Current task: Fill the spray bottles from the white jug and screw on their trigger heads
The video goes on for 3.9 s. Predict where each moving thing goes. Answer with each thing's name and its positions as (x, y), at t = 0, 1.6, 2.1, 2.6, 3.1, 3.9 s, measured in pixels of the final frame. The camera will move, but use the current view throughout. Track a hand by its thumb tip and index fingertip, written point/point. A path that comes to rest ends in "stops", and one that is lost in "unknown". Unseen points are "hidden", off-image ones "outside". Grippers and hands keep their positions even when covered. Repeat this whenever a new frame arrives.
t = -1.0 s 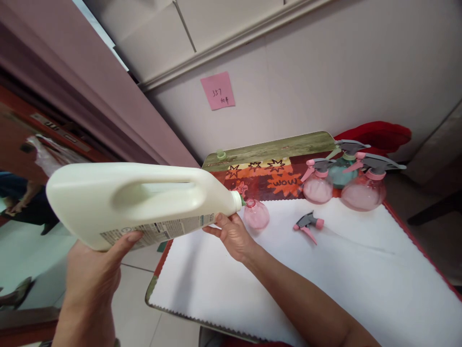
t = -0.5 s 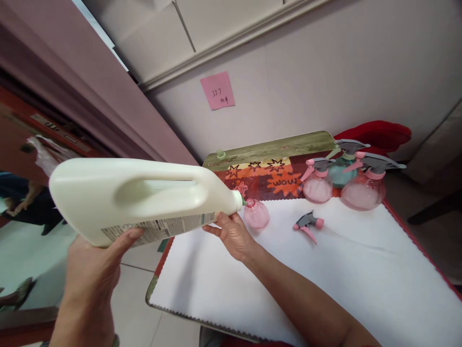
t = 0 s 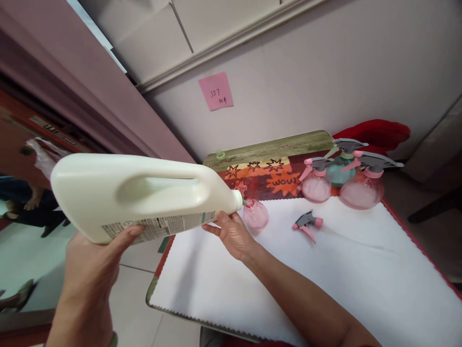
large white plastic jug: (144, 198) (152, 186) (154, 183) (155, 178) (158, 174) (160, 169)
right hand: (217, 211)/(215, 201) (221, 208)/(218, 200) (223, 208)/(220, 198) (225, 208)/(220, 198) stops

